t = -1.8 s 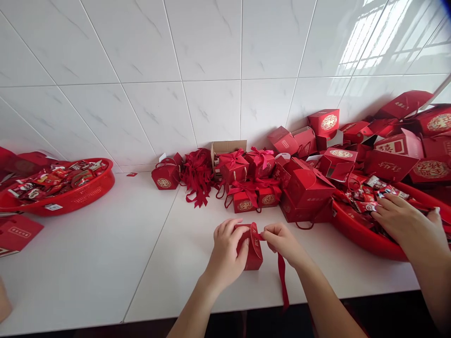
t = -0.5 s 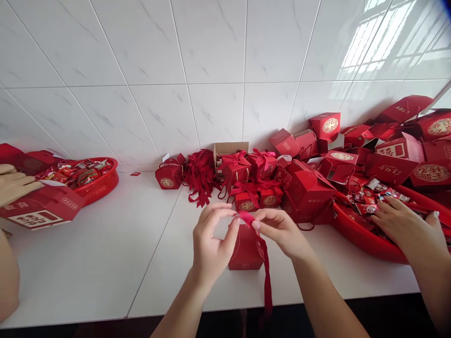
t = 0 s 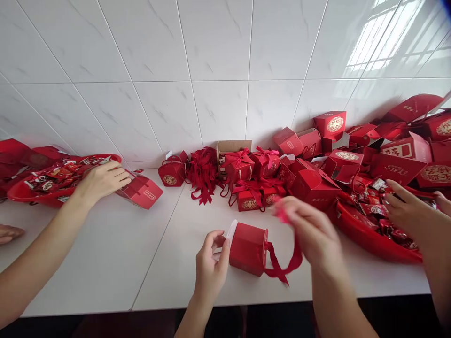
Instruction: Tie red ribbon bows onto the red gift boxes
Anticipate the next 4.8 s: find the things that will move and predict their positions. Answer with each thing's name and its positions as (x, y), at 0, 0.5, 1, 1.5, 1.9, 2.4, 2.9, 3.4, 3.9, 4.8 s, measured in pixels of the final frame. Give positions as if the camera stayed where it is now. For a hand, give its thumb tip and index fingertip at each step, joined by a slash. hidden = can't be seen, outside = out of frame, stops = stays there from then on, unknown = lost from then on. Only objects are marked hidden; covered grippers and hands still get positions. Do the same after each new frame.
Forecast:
small red gift box with rounded flaps: (248, 249) (247, 252) (246, 254) (248, 256) (247, 256) (250, 260) (251, 256) (252, 253) (244, 253) (240, 253)
red satin ribbon: (272, 260) (274, 270) (273, 272) (264, 276) (263, 277) (261, 273) (236, 244) (233, 245) (237, 245) (242, 244)
left hand: (228, 241)/(225, 236) (225, 241)/(222, 238) (224, 242)/(217, 235) (224, 244)/(218, 236) (225, 245)/(218, 238) (228, 249)/(230, 241) (220, 242)/(217, 256) (201, 241)/(198, 236) (215, 252)/(210, 259) (224, 248)/(219, 254)

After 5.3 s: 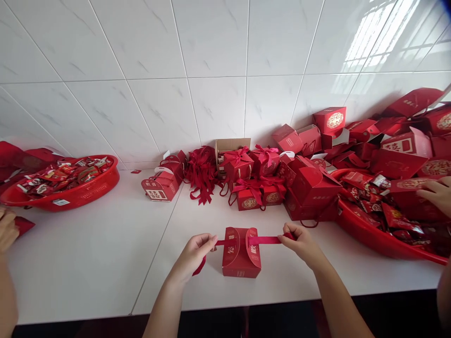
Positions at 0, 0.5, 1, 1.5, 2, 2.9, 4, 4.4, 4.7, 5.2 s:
small red gift box with rounded flaps: (242, 252) (241, 253) (237, 251) (237, 251) (237, 252) (237, 267) (235, 278) (237, 275) (237, 271) (237, 270)
red satin ribbon: (248, 240) (241, 243) (244, 244) (243, 242) (239, 246) (235, 245) (237, 239) (240, 217) (237, 231) (234, 220)
left hand: (218, 236)/(212, 253) (199, 238)/(199, 241) (214, 253)/(208, 230) (201, 249)/(200, 234) unknown
right hand: (277, 236)/(294, 240) (277, 245)/(284, 244) (261, 262)/(256, 259) (283, 248)/(285, 244) (285, 254)/(289, 250) (296, 200)/(289, 193) (258, 194)/(252, 194) (248, 223)/(234, 219) (253, 225)/(236, 236) (257, 223)/(241, 221)

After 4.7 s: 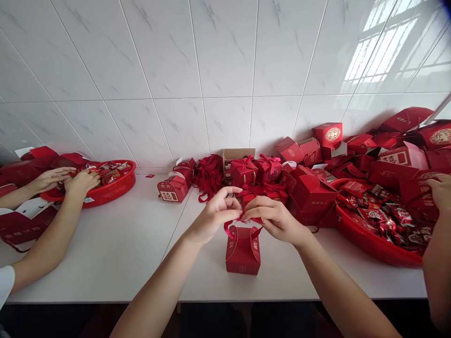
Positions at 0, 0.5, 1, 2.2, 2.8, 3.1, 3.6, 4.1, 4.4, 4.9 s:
small red gift box with rounded flaps: (243, 251) (243, 250) (244, 249) (244, 249) (245, 251) (249, 253) (257, 255) (254, 252) (249, 253) (244, 255)
red satin ribbon: (243, 220) (241, 211) (244, 235) (243, 241) (243, 243) (248, 246) (259, 238) (254, 240) (249, 241) (241, 240)
left hand: (240, 210)/(243, 192) (234, 207)/(236, 190) (183, 229)/(185, 227) (233, 239)/(232, 230) (235, 241)/(221, 249) (236, 247)/(225, 251) (256, 239)/(256, 235) (252, 237)/(249, 232) (241, 244)/(239, 236) (237, 245)/(229, 262)
right hand: (256, 215)/(242, 223) (260, 216)/(247, 211) (299, 238)/(296, 244) (253, 248)/(254, 225) (261, 240)/(275, 252) (268, 239)/(280, 251) (276, 236)/(275, 246) (255, 243)/(248, 242) (255, 239)/(251, 245) (249, 240)/(247, 244)

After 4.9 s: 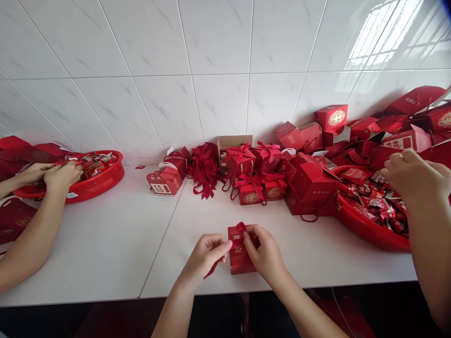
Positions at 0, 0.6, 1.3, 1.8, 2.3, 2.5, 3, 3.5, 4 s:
red satin ribbon: (237, 235) (250, 223) (240, 239) (241, 240) (243, 239) (244, 242) (243, 234) (246, 238) (248, 243)
left hand: (233, 241)/(224, 259) (249, 220)/(255, 217) (236, 241)/(235, 245) (232, 241)/(237, 244) (236, 240)/(238, 243) (238, 240)/(238, 241) (239, 238)/(236, 234) (238, 243)/(242, 247) (237, 241)/(241, 244)
right hand: (245, 234)/(243, 238) (243, 238)/(246, 250) (245, 236)/(246, 235) (247, 239)/(243, 242) (245, 240)/(243, 250) (239, 248)/(242, 247) (245, 240)/(241, 248) (248, 244)/(241, 246) (260, 247)/(254, 234)

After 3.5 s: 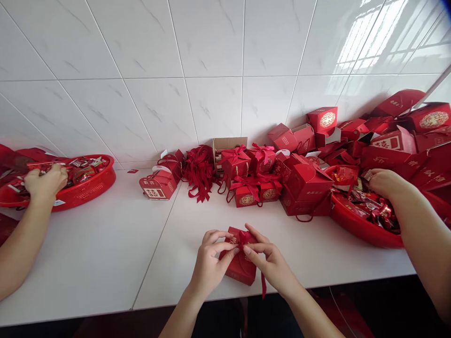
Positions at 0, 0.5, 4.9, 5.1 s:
red satin ribbon: (244, 242) (246, 247) (245, 265) (246, 264)
left hand: (235, 248)/(240, 251) (235, 245)/(239, 249) (241, 252)/(233, 256) (241, 255)/(226, 255)
right hand: (245, 248)/(239, 251) (258, 251)/(252, 237) (248, 263)/(233, 264) (247, 265)/(233, 262)

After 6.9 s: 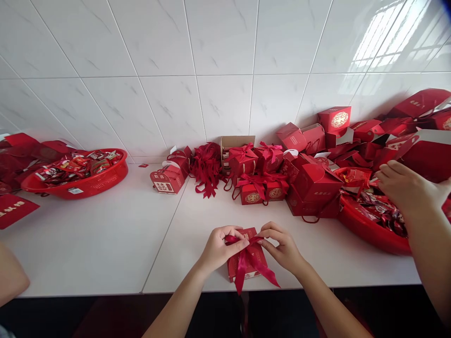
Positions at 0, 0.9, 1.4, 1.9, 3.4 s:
small red gift box with rounded flaps: (246, 256) (248, 259) (251, 260) hidden (278, 170)
red satin ribbon: (249, 249) (250, 254) (252, 251) hidden (280, 157)
left hand: (249, 242)/(246, 243) (251, 250)/(238, 253) (251, 248)/(246, 240) (220, 252)/(220, 236) (234, 257)/(238, 260)
right hand: (260, 239)/(256, 239) (263, 235)/(262, 239) (274, 304)/(260, 231) unknown

